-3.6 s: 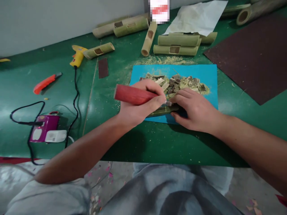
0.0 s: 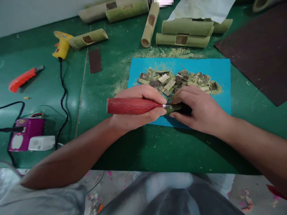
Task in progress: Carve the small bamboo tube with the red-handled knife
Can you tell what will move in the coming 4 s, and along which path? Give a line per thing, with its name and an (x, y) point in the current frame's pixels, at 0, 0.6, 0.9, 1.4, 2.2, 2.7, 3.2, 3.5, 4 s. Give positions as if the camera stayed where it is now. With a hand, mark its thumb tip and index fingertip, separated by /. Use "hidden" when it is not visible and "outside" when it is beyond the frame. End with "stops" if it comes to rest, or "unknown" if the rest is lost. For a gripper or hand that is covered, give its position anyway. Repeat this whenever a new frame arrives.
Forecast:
red-handled carving knife: (137, 106) (138, 109) (130, 109) (132, 110) (134, 111) (137, 112) (136, 112) (135, 112) (137, 115)

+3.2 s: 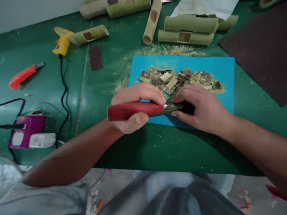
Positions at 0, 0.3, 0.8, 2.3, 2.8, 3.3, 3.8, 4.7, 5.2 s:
red-handled carving knife: (137, 110) (136, 110) (138, 113) (124, 109) (125, 103) (139, 103) (139, 103) (139, 111) (136, 108)
left hand: (146, 122)/(163, 108) (162, 114)/(160, 110) (164, 126)/(162, 125) (112, 87)/(134, 116) (65, 81)/(140, 108) (127, 101)/(162, 109) (146, 101)/(164, 106) (163, 108)/(162, 118) (157, 105)/(161, 114)

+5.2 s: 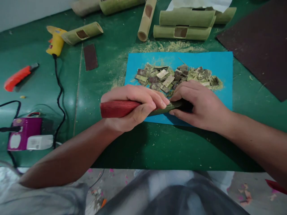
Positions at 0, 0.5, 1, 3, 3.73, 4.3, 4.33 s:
red-handled carving knife: (130, 107) (130, 106) (133, 107) (113, 114) (113, 116) (130, 98) (132, 98)
left hand: (151, 103)/(156, 113) (149, 109)/(158, 109) (155, 111)/(160, 113) (132, 109)/(146, 113) (136, 106)/(144, 112) (155, 104)/(160, 93) (156, 105)/(161, 93)

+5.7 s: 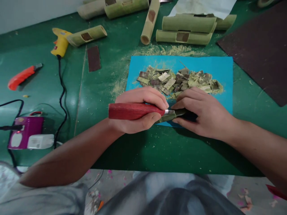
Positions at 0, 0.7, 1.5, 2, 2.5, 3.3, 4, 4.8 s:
red-handled carving knife: (139, 112) (141, 123) (125, 138) (126, 116) (140, 123) (140, 122) (140, 123) (120, 131)
left hand: (166, 119)/(167, 113) (171, 130)/(173, 122) (159, 127)/(156, 129) (160, 126)/(162, 115) (171, 130)/(169, 120) (174, 126)/(173, 120) (174, 128)/(172, 120) (164, 122)/(158, 129)

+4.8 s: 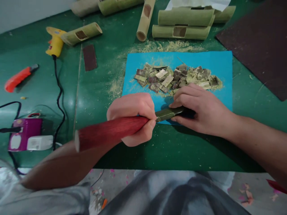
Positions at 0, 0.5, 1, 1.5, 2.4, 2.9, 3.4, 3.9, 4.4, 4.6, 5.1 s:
red-handled carving knife: (117, 130) (131, 118) (136, 114) (135, 115) (136, 112) (137, 114) (120, 129) (137, 112) (138, 115) (138, 115) (131, 121)
small dark green bamboo tube: (168, 113) (171, 113) (173, 111) (173, 112) (173, 112) (175, 111) (169, 113) (172, 112) (175, 111) (176, 110) (173, 111)
left hand: (162, 119)/(155, 127) (168, 123)/(166, 119) (174, 124)/(170, 115) (173, 123)/(170, 115) (173, 120)/(170, 113) (173, 117)/(169, 117) (165, 121)/(156, 127) (175, 128)/(169, 112) (176, 129)/(172, 117) (175, 125)/(175, 119) (172, 118)/(168, 124)

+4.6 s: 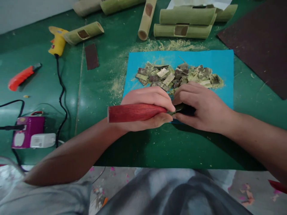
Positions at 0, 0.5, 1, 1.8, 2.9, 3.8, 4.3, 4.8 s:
red-handled carving knife: (139, 112) (133, 118) (139, 115) (119, 121) (139, 109) stops
small dark green bamboo tube: (177, 109) (174, 110) (175, 110) (169, 111) (174, 109) stops
left hand: (176, 122)/(176, 116) (173, 116)/(169, 121) (173, 122)/(174, 115) (161, 113)/(156, 120) (175, 125)/(173, 112) (170, 114)/(173, 111) stops

